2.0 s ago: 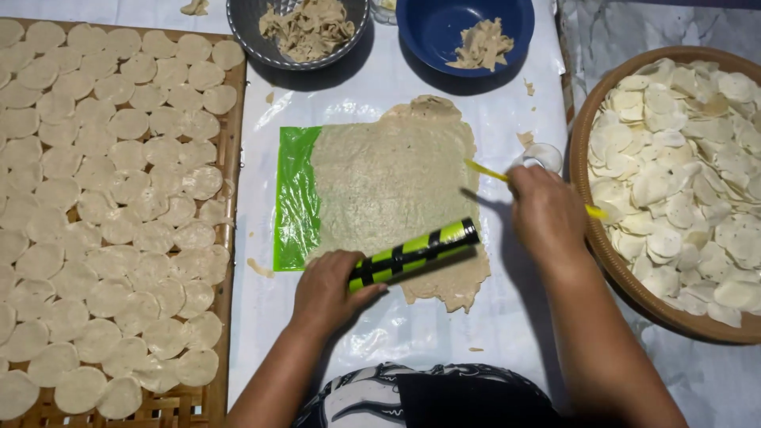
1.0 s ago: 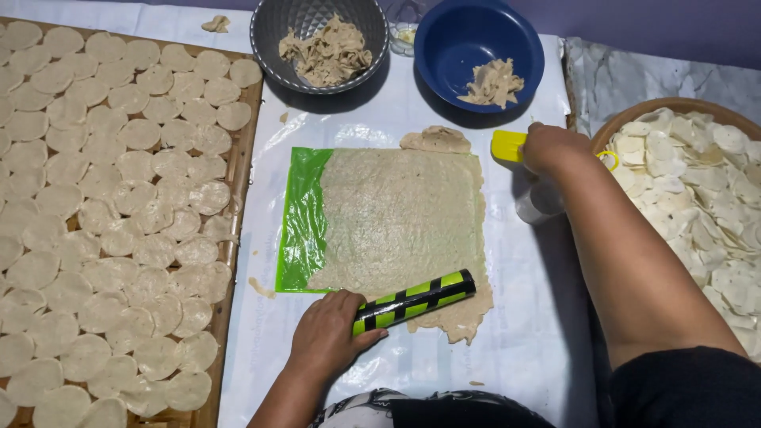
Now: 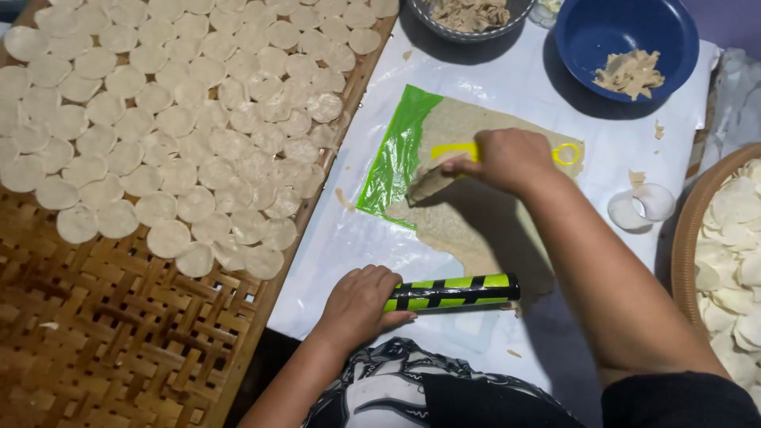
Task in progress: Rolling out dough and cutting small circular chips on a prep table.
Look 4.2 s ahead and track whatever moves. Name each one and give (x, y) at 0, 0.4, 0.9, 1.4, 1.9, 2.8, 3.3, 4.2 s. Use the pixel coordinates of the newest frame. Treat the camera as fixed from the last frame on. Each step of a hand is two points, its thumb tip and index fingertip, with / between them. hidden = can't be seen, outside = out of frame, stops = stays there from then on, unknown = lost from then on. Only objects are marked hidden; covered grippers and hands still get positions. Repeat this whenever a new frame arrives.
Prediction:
green and black striped rolling pin: (433, 294) (395, 297) (408, 217) (419, 196) (429, 167) (438, 167) (432, 181) (419, 238)
yellow plastic spatula: (505, 151) (452, 160) (571, 221) stops
thick oblong dough scrap: (430, 183) (401, 179) (400, 169) (400, 169) (400, 169) (400, 169) (400, 169) hidden
left hand: (408, 319)/(396, 285) (377, 325)/(360, 291) (381, 241)/(371, 205) (394, 206)/(397, 170) (419, 103)/(403, 69) (403, 117)/(395, 94) (401, 119)/(388, 97) (357, 233)/(373, 209)
right hand: (450, 165)/(483, 160) (425, 176)/(439, 151) (496, 210)/(468, 180) (442, 212)/(443, 184) (437, 159)/(461, 117) (440, 131)/(466, 110) (457, 138)/(477, 121) (450, 258)/(438, 224)

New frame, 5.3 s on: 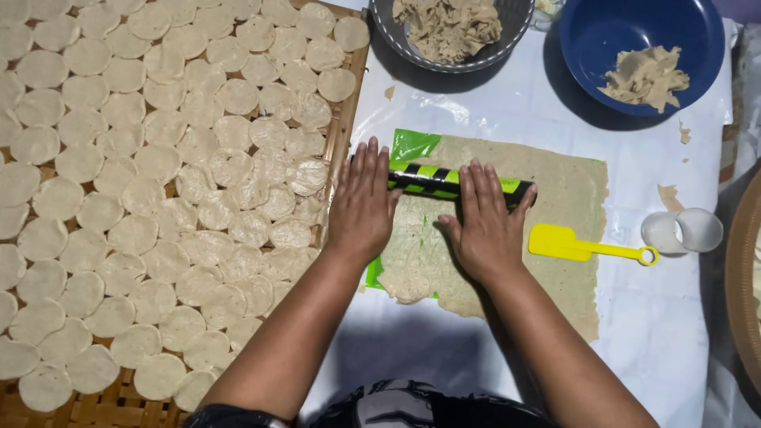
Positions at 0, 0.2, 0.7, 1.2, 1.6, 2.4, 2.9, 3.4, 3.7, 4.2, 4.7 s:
green and black striped rolling pin: (444, 183) (438, 160) (448, 134) (440, 185) (447, 147) (447, 177) (452, 135) (444, 155) (438, 218) (424, 278) (422, 315)
left hand: (398, 185)/(383, 151) (407, 139)/(386, 116) (397, 62)/(374, 43) (406, 184)/(385, 147) (410, 95)/(386, 64) (406, 178)/(394, 142) (415, 80)/(390, 56) (390, 96)/(372, 62) (405, 151)/(382, 107) (392, 276)/(381, 237) (401, 333)/(404, 293)
right hand: (441, 213)/(462, 170) (444, 161)/(466, 128) (451, 162)/(477, 125) (464, 200)/(464, 165) (477, 107)/(493, 110) (473, 194)/(474, 158) (475, 93)/(496, 90) (479, 185)/(486, 155) (464, 189)/(474, 156) (447, 280)/(463, 238) (602, 264)/(610, 245)

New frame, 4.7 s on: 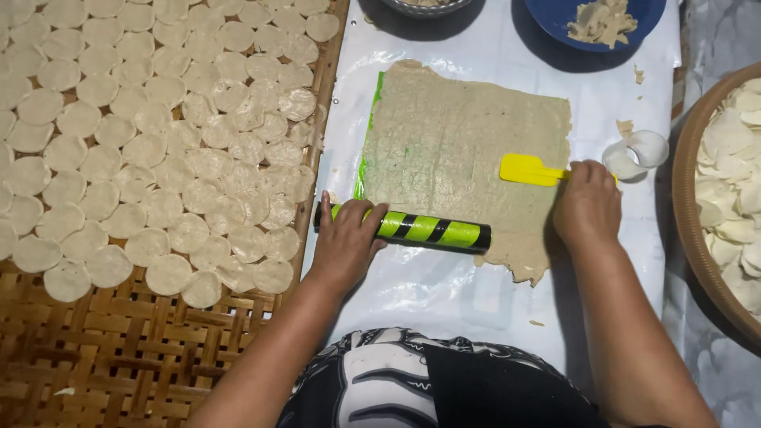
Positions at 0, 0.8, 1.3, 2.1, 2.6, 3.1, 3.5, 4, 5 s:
green and black striped rolling pin: (402, 226) (399, 262) (406, 262) (405, 259) (407, 272) (403, 272) (406, 274) (411, 269) (418, 134)
yellow plastic spatula: (556, 174) (402, 212) (498, 223) (607, 253) (495, 262) (437, 246) (445, 221) (471, 195) (546, 194)
small dough scrap: hidden hidden (394, 219) (394, 219) (394, 219) (386, 224) (400, 192) (406, 161) hidden
left hand: (383, 245)/(385, 205) (387, 272)/(385, 237) (391, 271)/(390, 237) (394, 270)/(390, 236) (401, 288)/(394, 245) (398, 285)/(388, 234) (391, 283)/(392, 236) (385, 280)/(382, 245) (396, 92)/(385, 65)
right hand: (566, 184)/(573, 167) (411, 216)/(409, 213) (518, 227)/(504, 226) (629, 266)/(617, 261) (494, 271)/(499, 291) (432, 255)/(443, 262) (444, 233)/(446, 240) (485, 221)/(475, 183) (434, 103)/(447, 77)

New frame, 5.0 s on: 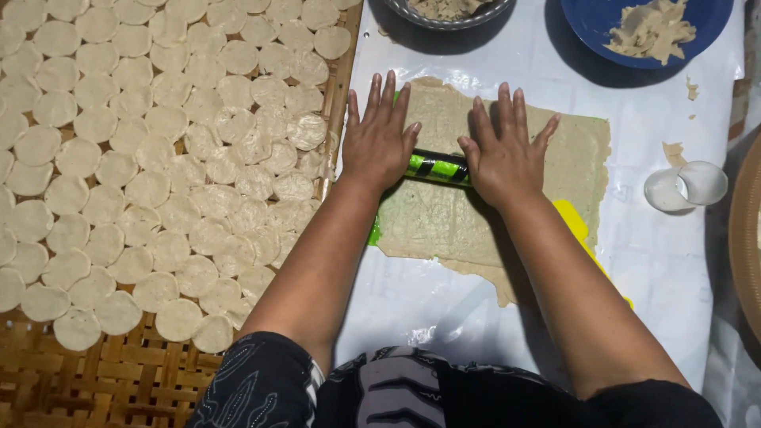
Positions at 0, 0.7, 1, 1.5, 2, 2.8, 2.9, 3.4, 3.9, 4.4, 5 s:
green and black striped rolling pin: (442, 169) (440, 174) (437, 176) (432, 228) (444, 316) (447, 329) (445, 330) (443, 324) (430, 320) (439, 269) (443, 119)
yellow plastic spatula: (586, 244) (586, 244) (586, 244) (596, 259) (618, 294) (545, 336) (543, 337) (512, 238) (442, 173) (546, 206) (546, 206)
thin dough strip: (470, 267) (470, 267) (470, 267) (470, 267) (470, 267) (483, 275) (475, 277) (455, 188) (424, 102) stops
left hand: (418, 124)/(407, 90) (418, 146)/(403, 106) (414, 146)/(399, 109) (398, 239)/(404, 206) (418, 316)/(426, 289) (436, 345)/(424, 298) (435, 344)/(422, 298) (426, 334)/(417, 294) (417, 327)/(410, 292) (396, 271)/(410, 243) (406, 97)/(402, 62)
right hand: (462, 136)/(477, 103) (459, 157)/(484, 119) (454, 162)/(481, 121) (609, 275)/(615, 263) (619, 310)/(620, 306) (538, 339)/(534, 347) (537, 344)/(531, 348) (508, 246)/(509, 243) (448, 189)/(446, 156) (509, 246)/(503, 223) (464, 122)/(483, 88)

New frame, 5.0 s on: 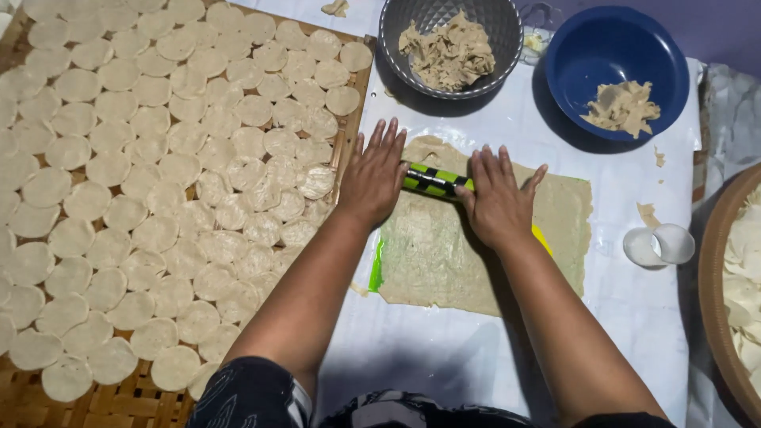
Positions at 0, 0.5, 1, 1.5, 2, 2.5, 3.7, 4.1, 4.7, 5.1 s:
green and black striped rolling pin: (440, 183) (435, 168) (421, 189) (416, 220) (421, 242) (405, 277) (424, 379) (425, 373) (407, 362) (411, 363)
yellow plastic spatula: (543, 244) (543, 244) (543, 244) (543, 244) (543, 244) (543, 244) (592, 340) (597, 331) outside outside
left hand: (407, 164)/(403, 132) (401, 132)/(382, 98) (384, 119)/(365, 94) (383, 180)/(357, 143) (378, 169)/(342, 130) (372, 242)/(341, 201) (432, 397)/(447, 374) (435, 391)/(446, 363) (434, 381)/(428, 347) (437, 382)/(431, 347)
right hand: (460, 186)/(476, 155) (460, 148)/(486, 112) (468, 138)/(488, 114) (441, 197)/(465, 166) (467, 187)/(494, 160) (431, 267)/(458, 229) (569, 326)/(579, 322) (592, 333)/(597, 338) (675, 284)/(710, 264) (679, 268)/(714, 232)

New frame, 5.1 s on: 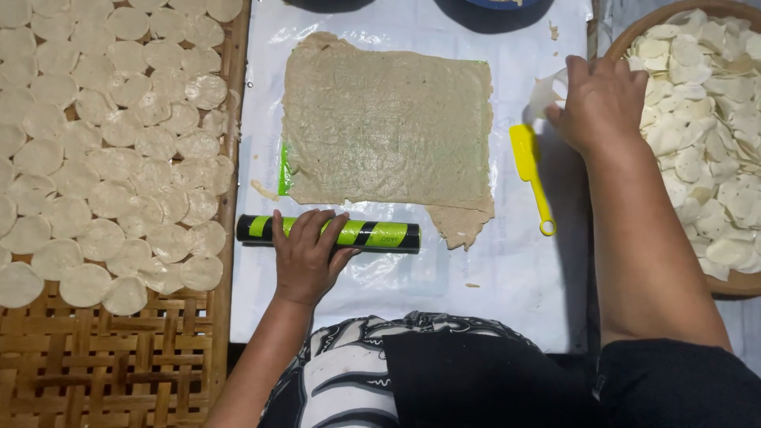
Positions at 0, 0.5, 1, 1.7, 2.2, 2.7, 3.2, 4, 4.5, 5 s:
translucent plastic cup cutter: (552, 97) (469, 180) (464, 183) (476, 146) (469, 148) (469, 149) (477, 107) (472, 115) (470, 80) (473, 79)
right hand: (554, 108)/(576, 66) (467, 196)/(476, 154) (441, 196)/(462, 174) (469, 147)/(488, 124) (447, 147)/(471, 130) (448, 146)/(471, 135) (460, 98)/(483, 86) (456, 107)/(477, 96) (456, 63)/(477, 55) (457, 62)/(479, 56)

